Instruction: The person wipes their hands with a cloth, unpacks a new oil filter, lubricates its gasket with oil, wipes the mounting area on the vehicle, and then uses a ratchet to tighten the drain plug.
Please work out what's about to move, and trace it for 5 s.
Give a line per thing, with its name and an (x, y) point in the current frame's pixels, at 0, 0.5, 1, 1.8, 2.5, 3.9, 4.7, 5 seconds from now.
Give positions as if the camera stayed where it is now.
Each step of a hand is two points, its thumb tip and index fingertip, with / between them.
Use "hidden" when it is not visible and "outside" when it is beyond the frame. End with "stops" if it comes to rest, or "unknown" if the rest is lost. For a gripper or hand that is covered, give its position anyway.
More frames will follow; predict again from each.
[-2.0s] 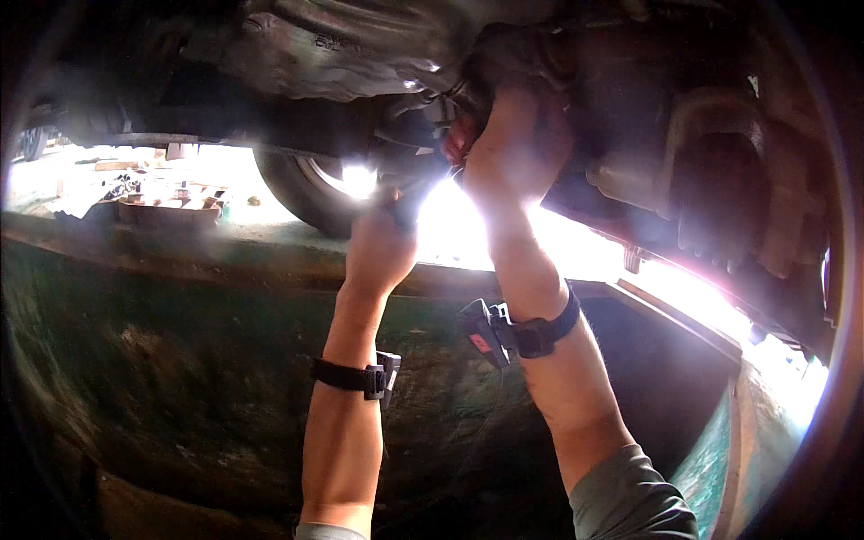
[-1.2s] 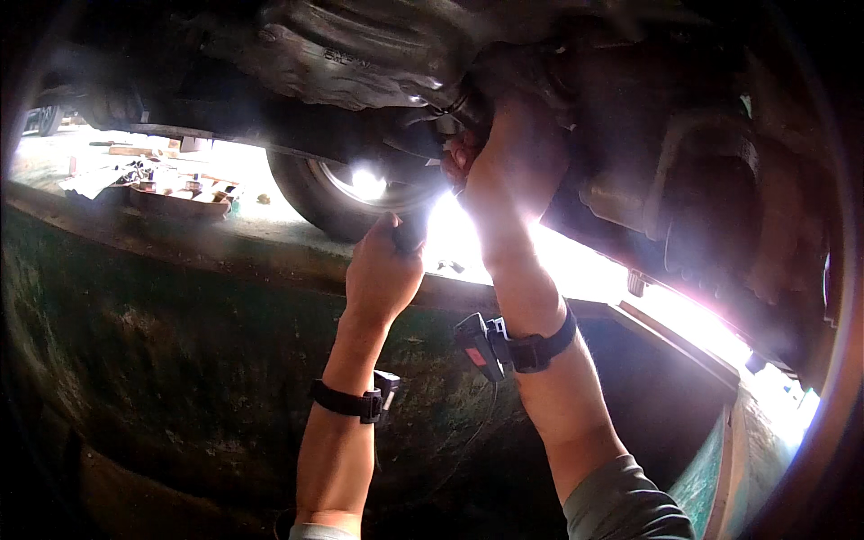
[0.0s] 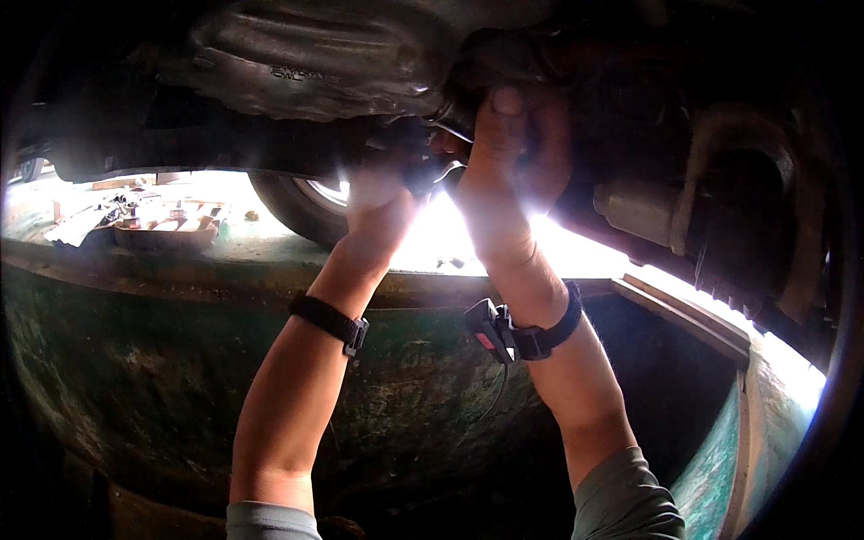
ratchet wrench with black handle: (445, 130) (438, 194) (433, 187) (426, 191) (431, 211) (445, 183) (453, 187) (442, 191)
left hand: (437, 174)/(429, 165) (425, 221)/(415, 210) (428, 221)/(412, 219) (421, 221)/(405, 218) (425, 252)/(406, 255) (426, 191)/(420, 181) (436, 211)/(416, 207) (437, 212)/(417, 208)
right hand: (488, 96)/(488, 88) (474, 108)/(477, 99) (470, 110)/(468, 109) (483, 91)/(472, 97) (489, 80)/(469, 107) (495, 102)/(488, 91) (501, 98)/(491, 92) (497, 105)/(490, 97)

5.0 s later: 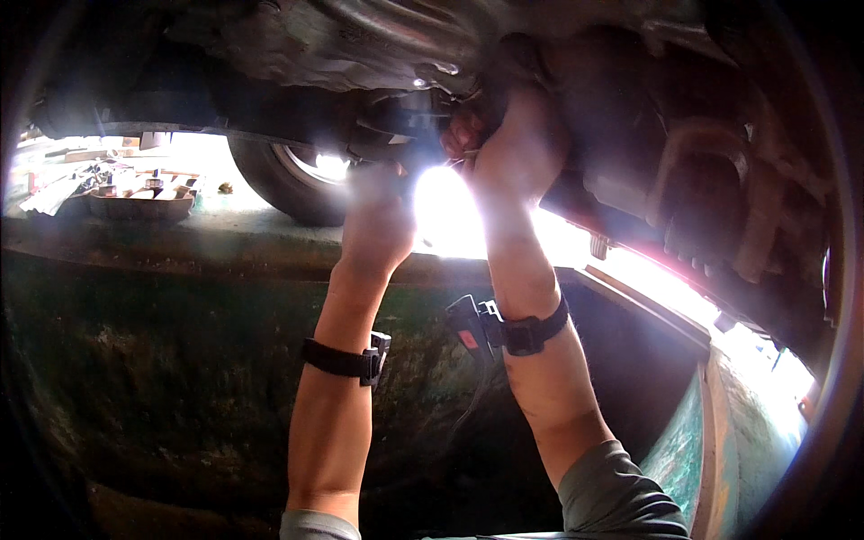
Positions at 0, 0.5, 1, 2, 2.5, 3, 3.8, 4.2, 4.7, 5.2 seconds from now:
ratchet wrench with black handle: (443, 165) (468, 156) (446, 166) (439, 168) (456, 117) (447, 153) (457, 157) (463, 157) (458, 163) (468, 164)
left hand: (433, 186)/(414, 180) (440, 184)/(423, 170) (427, 198)/(413, 191) (416, 223)/(407, 209) (450, 137)/(444, 115) (440, 152)/(432, 138) (436, 152)/(425, 151) (433, 154)/(426, 147) (431, 175)/(419, 162) (444, 172)/(435, 160)
right hand: (507, 91)/(499, 83) (515, 83)/(500, 86) (518, 90)/(498, 107) (491, 105)/(491, 94) (511, 84)/(514, 69) (485, 99)/(508, 83) (468, 117)/(511, 78) (475, 112)/(511, 76) (493, 123)/(522, 89) (526, 130)/(546, 101)

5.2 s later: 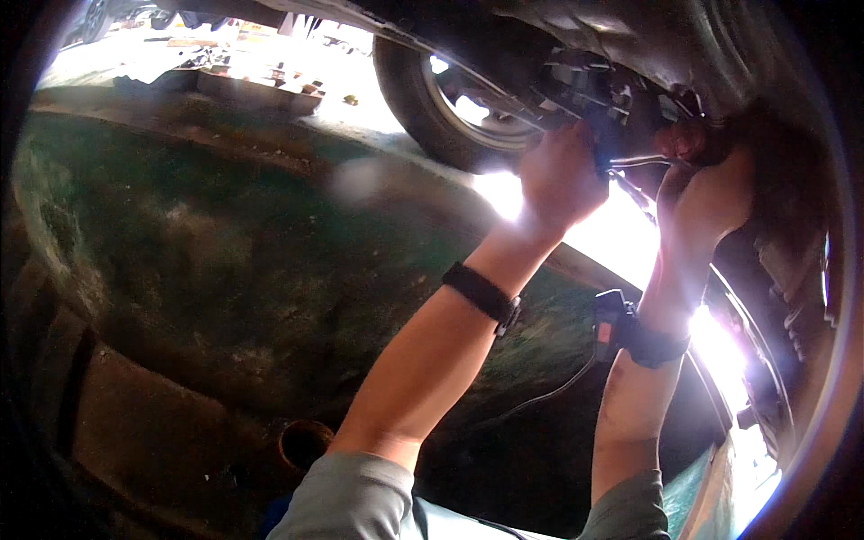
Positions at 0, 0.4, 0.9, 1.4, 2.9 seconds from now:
ratchet wrench with black handle: (625, 162) (633, 168) (643, 171) (420, 380) (134, 342)
left hand: (601, 160)/(592, 145) (598, 171)/(593, 148) (589, 177)/(591, 157) (409, 400)/(396, 379) (122, 356)/(113, 348)
right hand: (685, 155)/(708, 137) (700, 157)/(729, 138) (714, 176)/(739, 161) (497, 333)/(482, 342) (198, 97)/(214, 63)

